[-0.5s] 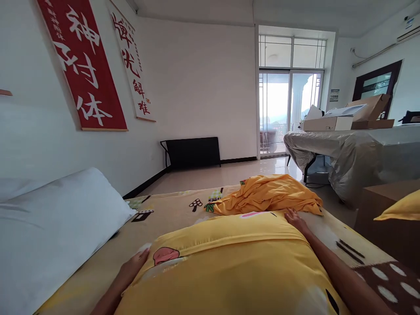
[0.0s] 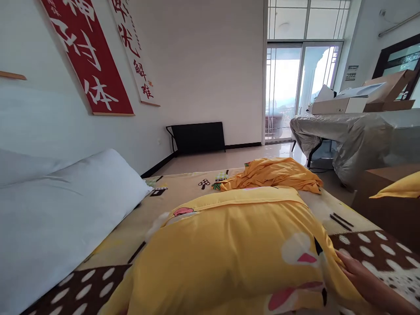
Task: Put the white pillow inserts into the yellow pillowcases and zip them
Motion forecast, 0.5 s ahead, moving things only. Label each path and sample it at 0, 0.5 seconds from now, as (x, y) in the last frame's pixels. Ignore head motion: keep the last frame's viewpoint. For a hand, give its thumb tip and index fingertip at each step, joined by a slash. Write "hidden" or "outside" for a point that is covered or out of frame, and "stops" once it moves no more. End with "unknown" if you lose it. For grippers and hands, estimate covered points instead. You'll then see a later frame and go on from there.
right hand: (334, 257)/(327, 256) (332, 235)/(328, 214)

